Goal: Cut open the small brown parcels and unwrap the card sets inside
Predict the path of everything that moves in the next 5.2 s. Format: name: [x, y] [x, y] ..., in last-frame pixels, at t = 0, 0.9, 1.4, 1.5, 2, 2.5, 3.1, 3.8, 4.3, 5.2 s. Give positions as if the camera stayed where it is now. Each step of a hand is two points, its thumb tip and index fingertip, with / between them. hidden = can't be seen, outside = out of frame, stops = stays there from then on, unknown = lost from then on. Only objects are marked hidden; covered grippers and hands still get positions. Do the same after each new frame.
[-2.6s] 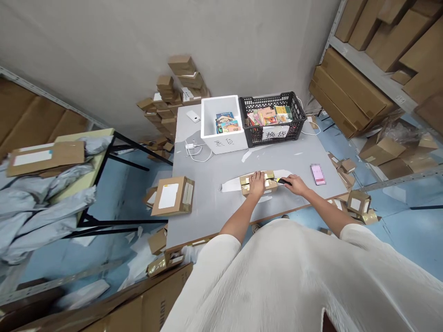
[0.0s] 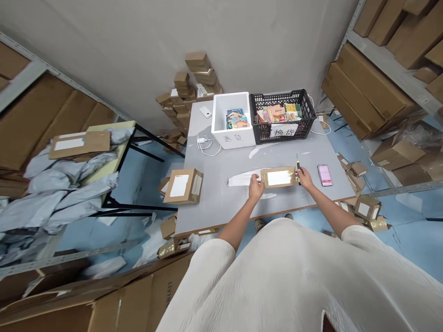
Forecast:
black and yellow utility knife: [298, 171] [276, 167] [279, 168] [278, 168] [292, 168] [304, 169] [306, 172] [297, 178] [294, 173] [296, 179]
left hand: [262, 182]/[261, 176] [269, 188]/[270, 173] [268, 189]/[269, 174] [267, 189]/[269, 174] [267, 189]/[268, 175] [267, 189]/[267, 176] [281, 183]/[282, 174] [276, 187]/[276, 180] stops
right hand: [297, 168]/[296, 168] [275, 170]/[274, 169] [280, 169]/[280, 170] [281, 169]/[281, 170] [293, 169]/[292, 170] [304, 171]/[304, 172] [307, 174]/[305, 174] [301, 179]/[298, 181] [299, 172]/[295, 173] [298, 179]/[297, 181]

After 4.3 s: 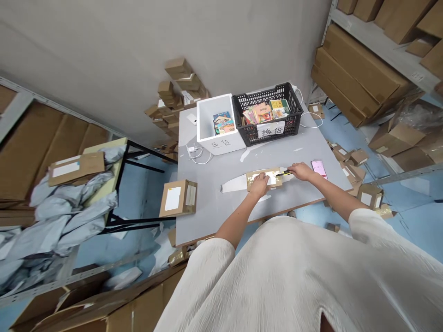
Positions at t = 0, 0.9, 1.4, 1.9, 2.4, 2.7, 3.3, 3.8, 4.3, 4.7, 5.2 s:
black and yellow utility knife: [287, 172] [289, 178] [289, 177] [290, 177] [293, 170] [278, 167] [277, 171] [284, 170] [286, 180] [287, 176] [287, 173]
left hand: [268, 188]/[270, 179] [269, 187]/[270, 178] [266, 178]/[268, 169] [267, 177]/[268, 168] [268, 179]/[267, 170] [266, 188]/[264, 178] [262, 182]/[259, 175] [278, 178]/[268, 167] [266, 187]/[271, 174] [272, 187]/[273, 177] [271, 186]/[274, 177]
right hand: [291, 171]/[288, 172] [290, 178]/[291, 180] [292, 178]/[290, 178] [291, 181]/[288, 175] [293, 175]/[293, 169] [279, 171]/[278, 167] [277, 175]/[278, 173] [284, 173]/[286, 173] [281, 176]/[283, 178] [286, 175]/[288, 180] [290, 173]/[289, 173]

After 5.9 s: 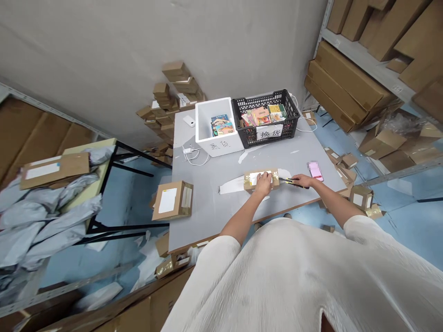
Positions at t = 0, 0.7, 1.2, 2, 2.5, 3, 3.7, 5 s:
black and yellow utility knife: [293, 183] [289, 179] [286, 178] [292, 165] [293, 173] [294, 175] stops
left hand: [271, 186]/[273, 177] [265, 178]/[268, 170] [265, 180]/[268, 169] [266, 181]/[268, 170] [266, 181]/[265, 172] [266, 182]/[264, 172] [250, 189]/[243, 178] [251, 193]/[253, 193]
right hand: [290, 183]/[293, 185] [290, 182]/[287, 178] [288, 181]/[285, 175] [294, 171]/[291, 166] [294, 178]/[296, 175] [293, 179]/[295, 177] [278, 182]/[275, 173] [272, 171]/[270, 167]

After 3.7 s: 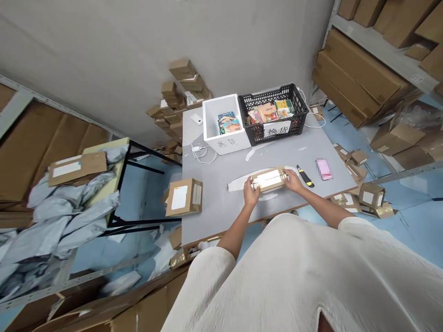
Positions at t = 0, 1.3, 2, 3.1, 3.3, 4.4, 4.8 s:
left hand: [258, 186]/[250, 176] [259, 190]/[260, 191] [260, 194]/[262, 188] [261, 193]/[263, 189] [259, 192]/[262, 184] [264, 191]/[259, 171] [264, 193]/[260, 172]
right hand: [286, 179]/[282, 170] [279, 169]/[278, 164] [276, 175]/[275, 162] [285, 176]/[278, 164] [285, 176]/[279, 164] [276, 176]/[270, 173] [270, 185]/[267, 184]

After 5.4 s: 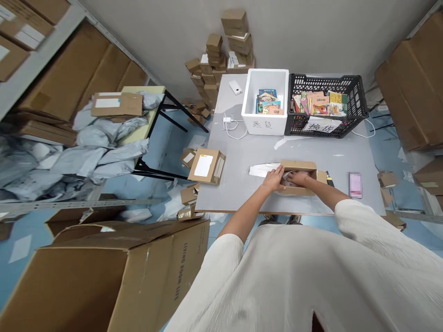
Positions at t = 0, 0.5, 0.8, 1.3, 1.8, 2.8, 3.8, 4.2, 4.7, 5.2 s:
small brown cardboard parcel: [298, 178] [297, 177] [296, 177] [294, 177] [291, 177] [297, 175] [264, 161] [260, 160] stops
translucent white wrapping: [290, 178] [289, 177] [298, 180] [331, 149] [328, 161] [334, 166] [334, 166] [334, 166] [333, 164] [325, 164]
pink card set: hidden hidden hidden [317, 146] [320, 160] [321, 161] [321, 161] [321, 161] [319, 160] [317, 158]
left hand: [285, 189]/[286, 166] [285, 188]/[286, 165] [282, 187]/[285, 166] [282, 186]/[284, 165] [280, 187]/[281, 165] [283, 185]/[281, 186] [252, 172]/[255, 169] [273, 170]/[278, 163] [307, 176]/[311, 170] [314, 182]/[315, 175]

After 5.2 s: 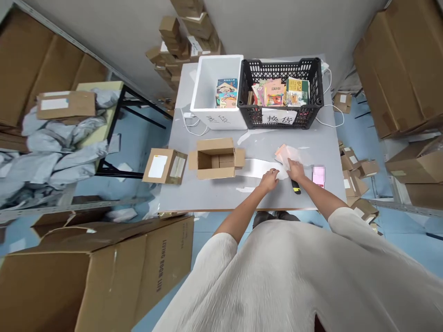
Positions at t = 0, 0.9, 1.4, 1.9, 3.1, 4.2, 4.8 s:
translucent white wrapping: [288, 160] [277, 158] [262, 155] [224, 159] [218, 161] stops
pink card set: [283, 154] [284, 156] [280, 160] [271, 163] [274, 159] [281, 155] [273, 159]
left hand: [277, 180]/[279, 172] [274, 166]/[274, 161] [259, 162]/[260, 158] [219, 163]/[221, 158] [257, 165]/[262, 161] [282, 168]/[278, 163] [271, 165]/[271, 166]
right hand: [287, 170]/[288, 159] [278, 161]/[279, 163] [261, 157]/[264, 155] unknown

